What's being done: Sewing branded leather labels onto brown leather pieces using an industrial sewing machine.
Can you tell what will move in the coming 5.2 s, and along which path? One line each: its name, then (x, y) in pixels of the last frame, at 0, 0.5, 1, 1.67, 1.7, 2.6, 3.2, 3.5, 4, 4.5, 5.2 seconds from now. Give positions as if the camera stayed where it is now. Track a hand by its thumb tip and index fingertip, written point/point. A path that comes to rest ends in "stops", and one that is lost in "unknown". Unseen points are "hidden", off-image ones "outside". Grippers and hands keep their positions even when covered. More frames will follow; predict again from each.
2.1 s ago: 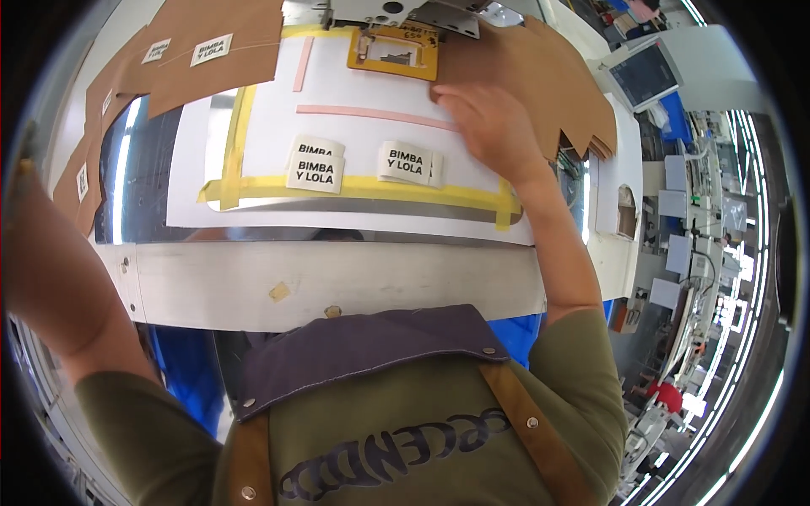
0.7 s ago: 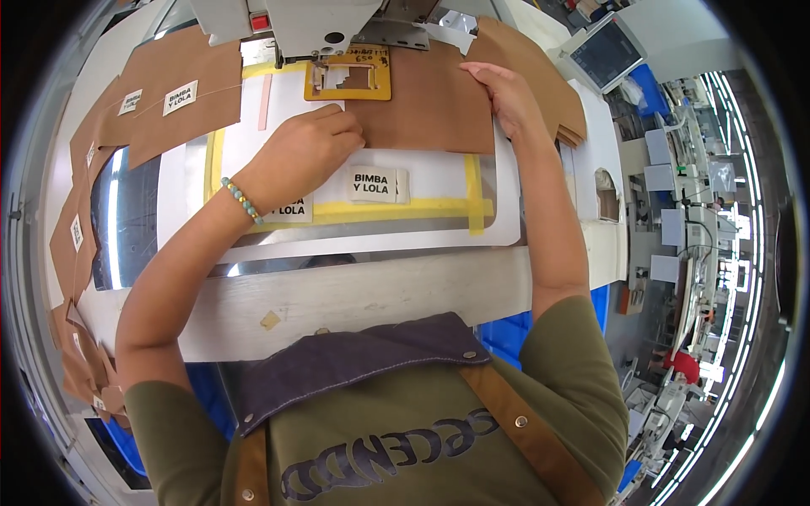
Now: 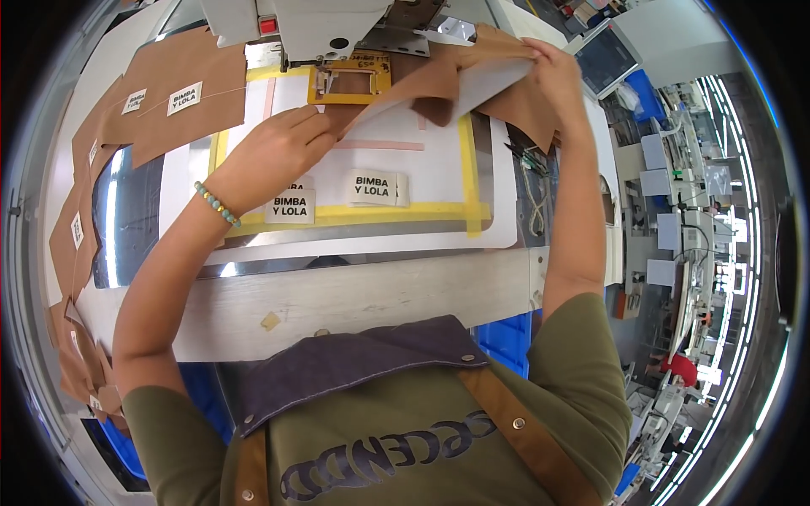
brown leather piece: (386, 91) (377, 119) (334, 106) (342, 107) stops
brown leather piece: (487, 70) (502, 88) (520, 94) stops
white BIMBA Y LOLA label: (290, 206) (290, 206) (290, 206) (290, 206) (290, 206) (290, 206) (303, 191) (302, 193) (365, 79) (351, 87) (344, 86)
left hand: (311, 151)/(324, 141) (290, 152)/(298, 140) (270, 149)/(278, 139) (265, 169)/(276, 126) (265, 170)/(277, 127) (268, 171)/(282, 133) (302, 217)/(305, 174) (307, 212)/(303, 167) (288, 169)/(303, 117) (322, 128)/(337, 92) (308, 125)/(319, 88)
right hand: (533, 49)/(522, 40) (510, 102)/(512, 77) (404, 134)/(399, 122) (413, 166)/(411, 122) (411, 169)/(408, 125) (411, 174)/(402, 131) (368, 207)/(355, 185) (324, 195)/(313, 177) (378, 69)/(378, 64) (357, 82)/(355, 75) (366, 106)/(344, 99)

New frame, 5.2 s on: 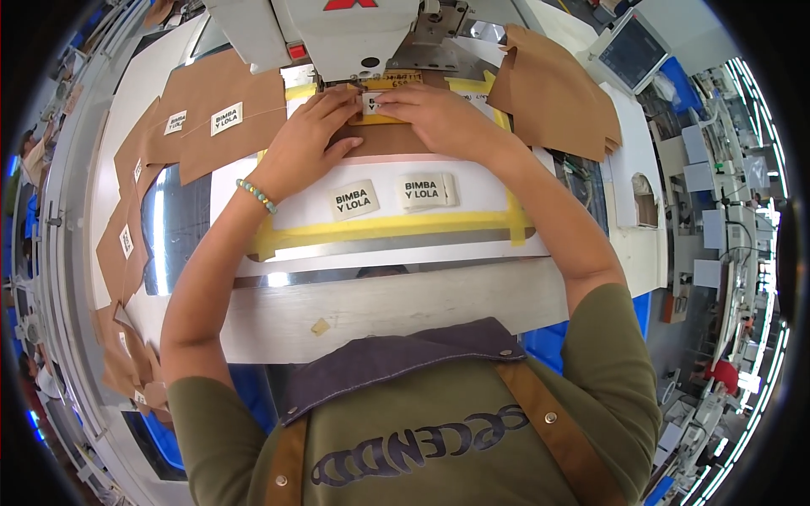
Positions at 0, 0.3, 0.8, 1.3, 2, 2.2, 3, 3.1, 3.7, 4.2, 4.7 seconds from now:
brown leather piece: (383, 130) (383, 130) (383, 130) (383, 130) (383, 130) (383, 130) (383, 130) (383, 130) (383, 130) (383, 130) (400, 117)
white BIMBA Y LOLA label: (382, 102) (380, 102) (381, 104) (388, 87) (411, 82) (411, 82) (411, 82) (411, 82) (411, 82) (411, 82) (415, 97)
left hand: (351, 140)/(358, 103) (340, 141)/(346, 100) (337, 142)/(345, 104) (324, 142)/(330, 112) (343, 140)/(357, 99) (352, 135)/(363, 102) (367, 126)/(375, 105) (365, 127)/(375, 105) (353, 118)/(353, 88) (316, 129)/(320, 93) (342, 121)/(349, 108)
right hand: (406, 118)/(384, 111) (411, 116)/(374, 111) (405, 117)/(375, 111) (390, 108)/(370, 94) (509, 65)/(499, 57) (517, 63)/(505, 56) (521, 65)/(509, 60) (522, 65)/(509, 60) (493, 76)/(483, 71) (442, 124)/(431, 103) (435, 152)/(456, 138)

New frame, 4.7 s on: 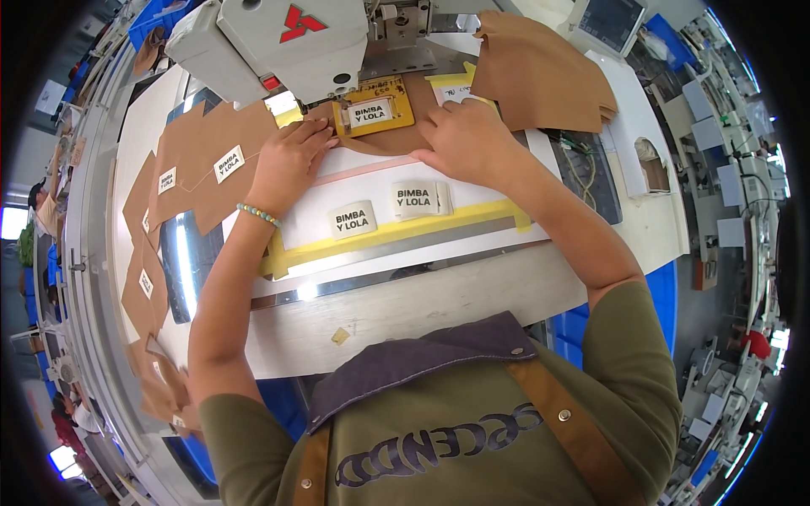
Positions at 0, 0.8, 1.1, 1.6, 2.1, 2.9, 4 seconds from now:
brown leather piece: (375, 130) (236, 148) (247, 146) (237, 157) stops
brown leather piece: (538, 73) (536, 76) (534, 71) (460, 115) (358, 138) (362, 137) (355, 143)
brown leather piece with label: (229, 164) (168, 174) stops
white BIMBA Y LOLA label: (370, 114) (229, 154) (239, 149) (232, 154) stops
left hand: (325, 143)/(330, 130) (183, 205)/(190, 179) (231, 176)/(241, 143) (413, 180)/(421, 158) (305, 179)/(316, 162) (333, 209)/(330, 164) (316, 206)/(318, 173)
right hand: (419, 157)/(439, 139) (511, 118)/(490, 94) (523, 102)/(511, 84) (440, 175)/(424, 166) (433, 154)/(419, 129) (442, 183)/(427, 138) (447, 183)/(428, 147)

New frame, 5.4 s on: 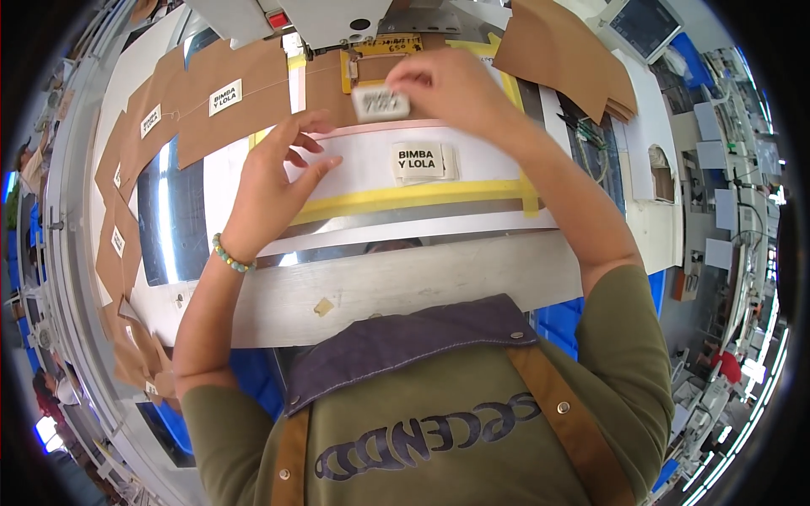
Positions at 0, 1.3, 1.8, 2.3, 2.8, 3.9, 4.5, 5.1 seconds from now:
white BIMBA Y LOLA label: (381, 102) (380, 67) (380, 70) (381, 56) (351, 62) stops
left hand: (334, 165)/(329, 128) (342, 114)/(341, 77) (339, 116)/(341, 78) (327, 120)/(331, 83) (317, 115)/(322, 77) (336, 106)/(349, 81) (343, 100)/(355, 77) (293, 108)/(291, 66)
right hand: (395, 99)/(392, 97) (412, 86)/(376, 75) (407, 86)/(378, 81) (408, 70)/(377, 65) (461, 64)/(442, 41) (480, 58)/(468, 50) (482, 59)/(473, 49) (435, 96)/(417, 76)

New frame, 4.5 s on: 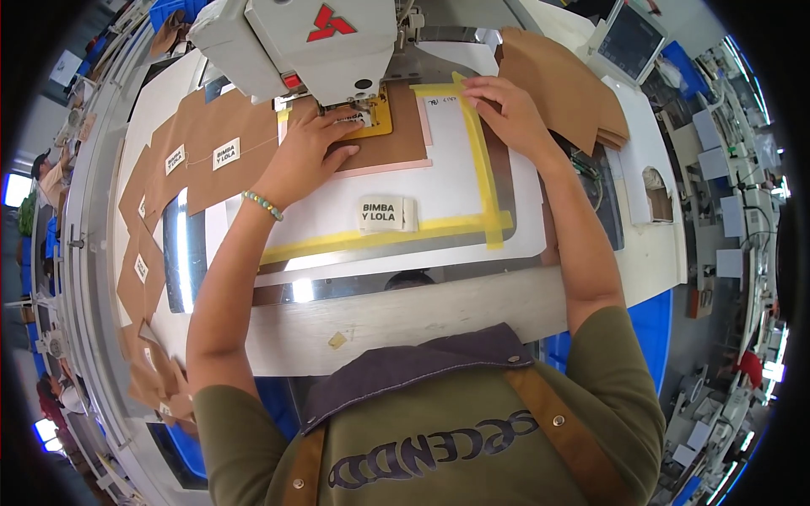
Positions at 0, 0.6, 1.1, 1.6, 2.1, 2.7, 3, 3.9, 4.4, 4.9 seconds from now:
brown leather piece: (229, 156) (229, 156) (229, 156) (229, 156) (200, 149) (194, 161) stops
brown leather piece: (367, 139) (367, 139) (373, 126) (378, 148) (254, 145) stops
brown leather piece: (559, 86) (559, 86) (559, 86) (559, 86) (554, 85) (459, 122) (406, 134) (390, 140) (381, 144) (381, 144)
white BIMBA Y LOLA label: (227, 153) (227, 153) (227, 153) (227, 153) (197, 153) stops
white BIMBA Y LOLA label: (353, 118) (353, 118) (350, 115) (286, 133) (241, 149) stops
left hand: (350, 149)/(359, 126) (305, 156)/(301, 116) (304, 154)/(307, 136) (314, 179)/(318, 159) (198, 190)/(204, 165) (390, 184)/(406, 165) (350, 174)/(361, 157) (324, 208)/(327, 169) (329, 212)/(333, 161) (324, 207)/(332, 161)
right hand: (475, 101)/(466, 92) (433, 141)/(415, 123) (404, 168)/(411, 144) (439, 169)/(440, 169) (524, 116)/(522, 103) (455, 172)/(436, 163) (470, 161)/(446, 137) (462, 182)/(451, 128) (461, 201)/(449, 149) unknown

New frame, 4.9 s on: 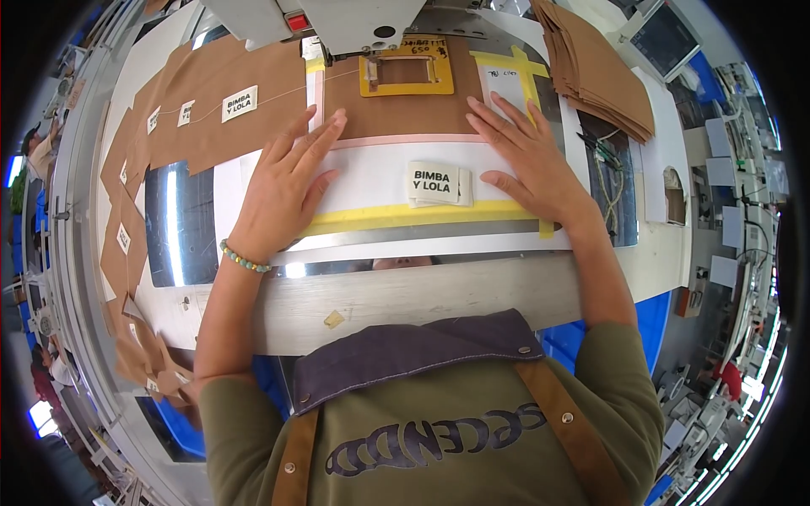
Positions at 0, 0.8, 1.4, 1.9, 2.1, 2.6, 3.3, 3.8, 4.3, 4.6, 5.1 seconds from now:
white BIMBA Y LOLA label: (433, 181) (433, 181) (433, 181) (435, 173) (428, 176) (427, 174) (417, 79) (401, 77) stops
left hand: (327, 170)/(342, 118) (310, 169)/(333, 133) (317, 170)/(333, 136) (326, 172)/(343, 131) (369, 181)/(380, 135) (408, 184)/(413, 153) (356, 132)/(361, 102) (381, 127)/(391, 87) (374, 120)/(382, 84) (361, 119)/(368, 84) (348, 121)/(354, 85)

